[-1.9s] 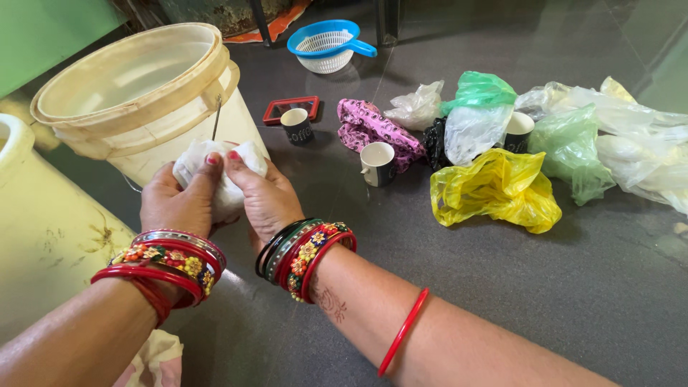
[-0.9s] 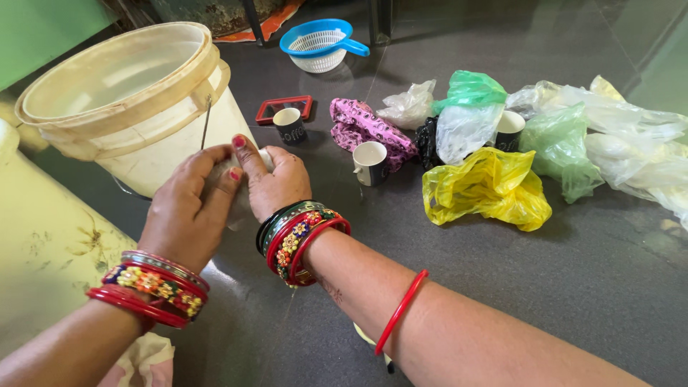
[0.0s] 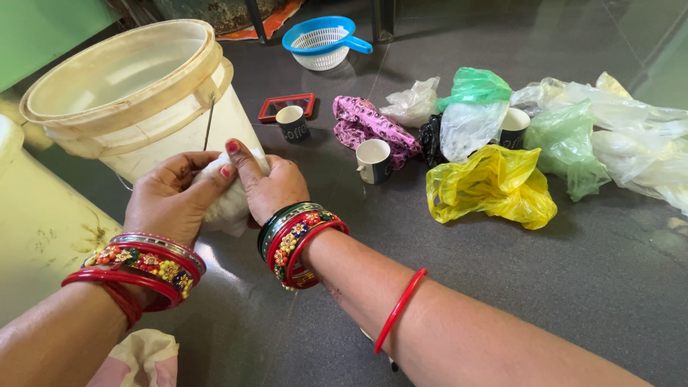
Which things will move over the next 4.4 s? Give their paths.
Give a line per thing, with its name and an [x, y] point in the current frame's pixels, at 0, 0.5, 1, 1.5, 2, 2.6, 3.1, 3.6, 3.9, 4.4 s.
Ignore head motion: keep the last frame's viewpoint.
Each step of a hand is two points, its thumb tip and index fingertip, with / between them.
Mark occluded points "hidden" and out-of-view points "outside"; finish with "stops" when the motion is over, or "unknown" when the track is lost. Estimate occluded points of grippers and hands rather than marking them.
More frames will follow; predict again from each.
wadded white plastic bag: [229, 191] [236, 180] [229, 183] [219, 165] [219, 172] [218, 171] [217, 177] [218, 180] [210, 176] [190, 135]
left hand: [226, 164]/[228, 158] [238, 174]/[239, 177] [216, 153]/[226, 166] [181, 126]/[196, 158] [195, 130]/[209, 164] [197, 131]/[207, 159] [202, 131]/[204, 150] [203, 133]/[211, 152] [165, 117]/[194, 162] [181, 131]/[186, 132]
right hand: [228, 143]/[243, 178] [246, 138]/[261, 163] [236, 131]/[257, 154] [199, 126]/[226, 167] [218, 131]/[227, 160] [221, 136]/[229, 150] [219, 130]/[232, 161] [225, 131]/[229, 168] [240, 127]/[240, 164] [220, 129]/[221, 135]

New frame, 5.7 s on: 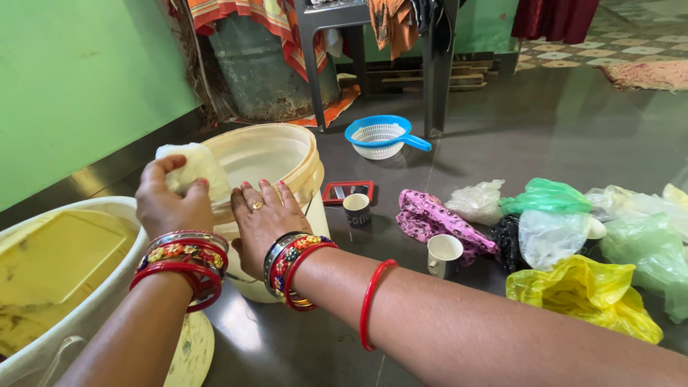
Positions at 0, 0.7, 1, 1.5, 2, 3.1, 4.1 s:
wadded white plastic bag: [193, 172] [218, 175] [227, 181] [225, 181] [218, 177] [218, 191] [221, 177]
cream plastic bucket with wire handle: [263, 193] [247, 205] [256, 207] [266, 193] [277, 184] [290, 185] [288, 183]
left hand: [199, 181]/[181, 163] [215, 184]/[207, 165] [222, 187]/[216, 172] [219, 189]/[217, 176] [213, 193]/[211, 175] [220, 225]/[219, 197] [230, 214]/[230, 203]
right hand: [235, 239]/[236, 182] [245, 225]/[243, 215] [245, 221]/[247, 219] [247, 218]/[248, 221] [253, 218]/[248, 216] [264, 212]/[258, 204] [263, 214]/[256, 202]

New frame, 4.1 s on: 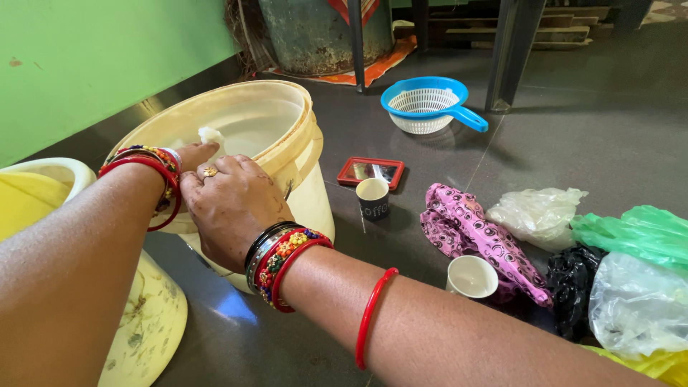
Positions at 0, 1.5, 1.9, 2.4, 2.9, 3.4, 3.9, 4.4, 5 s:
wadded white plastic bag: [210, 140] hidden hidden [195, 212] hidden hidden hidden hidden hidden
cream plastic bucket with wire handle: [239, 172] [230, 175] [198, 171] [197, 169] [199, 179] [204, 184] [218, 184] [227, 184] [227, 184]
left hand: [215, 184]/[222, 170] [150, 165]/[155, 154] [152, 225]/[107, 200] [170, 267]/[114, 238] [168, 229]/[151, 213] [168, 191]/[174, 191] unknown
right hand: [207, 207]/[200, 190] [197, 204]/[196, 192] [211, 248]/[205, 232] [235, 289]/[219, 259] [245, 288]/[197, 227] [254, 269]/[220, 198] [315, 308]/[296, 235] [404, 328]/[396, 260] [546, 303]/[547, 269]

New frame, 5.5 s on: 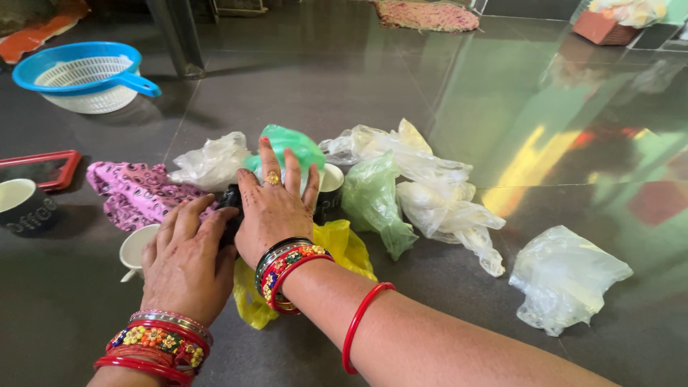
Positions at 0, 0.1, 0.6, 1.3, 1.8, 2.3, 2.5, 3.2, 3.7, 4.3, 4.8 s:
translucent white plastic bag: [259, 199] [254, 199] [226, 198] [113, 197] outside outside outside outside outside outside outside
left hand: [231, 252]/[232, 210] [236, 249]/[236, 207] [196, 210]/[192, 180] [59, 222]/[47, 192] outside outside outside outside outside outside outside
right hand: [252, 212]/[241, 169] [261, 218]/[248, 170] [238, 173]/[221, 146] [116, 205]/[154, 138] outside outside outside outside outside outside outside

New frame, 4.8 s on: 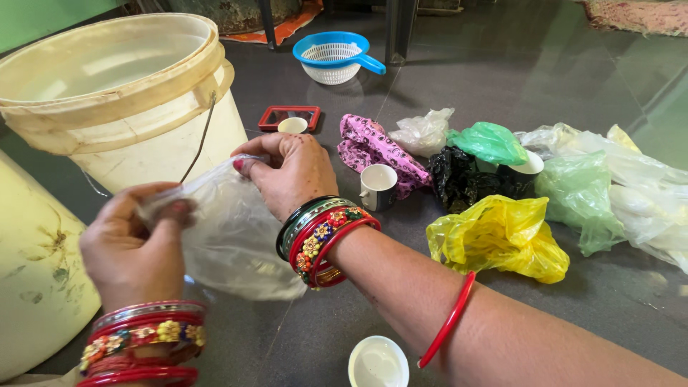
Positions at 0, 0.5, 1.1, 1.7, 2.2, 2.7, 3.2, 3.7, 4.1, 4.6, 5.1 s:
translucent white plastic bag: [231, 231] [210, 213] [208, 182] [207, 218] [177, 220] [146, 228] [146, 233] [153, 243] [143, 231] [144, 233] [140, 208]
left hand: [178, 204]/[173, 187] [169, 157]/[149, 125] [153, 149]/[162, 126] [135, 178]/[152, 175] [146, 182]/[164, 173] [91, 191]/[117, 191] [74, 202]/[105, 204] [110, 200]/[130, 204] [86, 201]/[110, 200] [113, 202]/[135, 198] [120, 174]/[135, 162]
right hand: [238, 162]/[236, 158] [202, 140]/[207, 130] [203, 126]/[201, 119] [218, 151]/[208, 142] [168, 143]/[166, 149] [137, 137]/[159, 154] [165, 159]/[158, 159] [162, 166]/[156, 168] [163, 158]/[166, 158] [147, 169]/[156, 159] [153, 179]/[151, 160]

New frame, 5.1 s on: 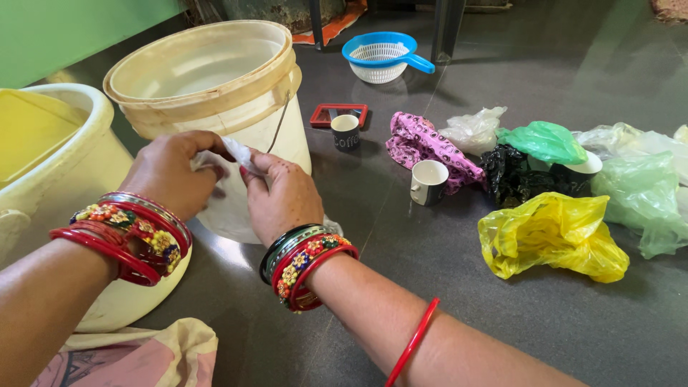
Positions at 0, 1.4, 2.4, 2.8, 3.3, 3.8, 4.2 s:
translucent white plastic bag: [231, 193] [232, 235] [234, 241] [217, 204] [184, 210] [232, 218] [207, 213]
left hand: [216, 164]/[226, 154] [204, 170]/[217, 143] [193, 190]/[204, 162] [174, 171]/[182, 139] [131, 191]/[133, 160] [199, 189]/[209, 160] [161, 180]/[167, 162]
right hand: [247, 169]/[243, 152] [198, 221]/[221, 183] [191, 230]/[232, 175] [205, 235]/[211, 235] [221, 272]/[247, 258] [207, 219]/[214, 214] [214, 242]/[225, 257]

